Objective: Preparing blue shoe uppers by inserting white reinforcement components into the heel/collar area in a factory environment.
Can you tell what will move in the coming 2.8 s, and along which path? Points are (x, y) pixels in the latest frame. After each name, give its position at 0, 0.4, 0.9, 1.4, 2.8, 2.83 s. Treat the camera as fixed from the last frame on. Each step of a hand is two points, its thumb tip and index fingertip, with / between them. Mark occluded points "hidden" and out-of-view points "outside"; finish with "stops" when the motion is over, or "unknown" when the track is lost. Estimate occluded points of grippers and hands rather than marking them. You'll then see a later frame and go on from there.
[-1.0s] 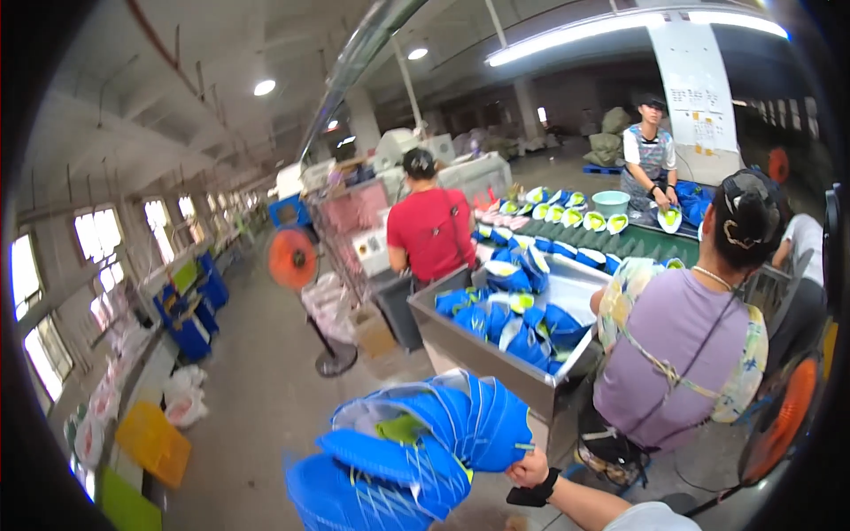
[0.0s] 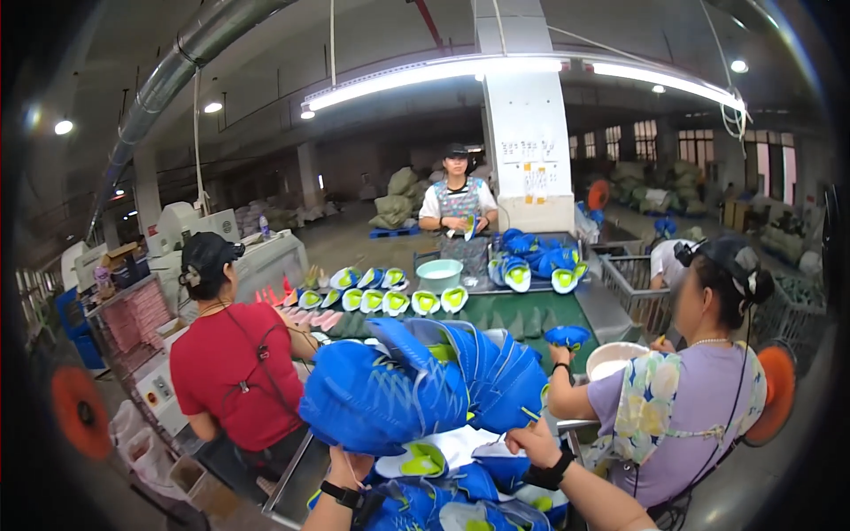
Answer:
bundle of blue shoe uppers: (422, 382) (437, 418) (455, 434) stops
thin pale tie string: (529, 416) (505, 455) (514, 507) outside outside outside
left hand: (351, 421)/(364, 416) (425, 440)/(430, 443) (476, 515)/(491, 490) outside outside outside
right hand: (511, 434)/(513, 448) (497, 465)/(499, 473) outside (687, 522)/outside unknown

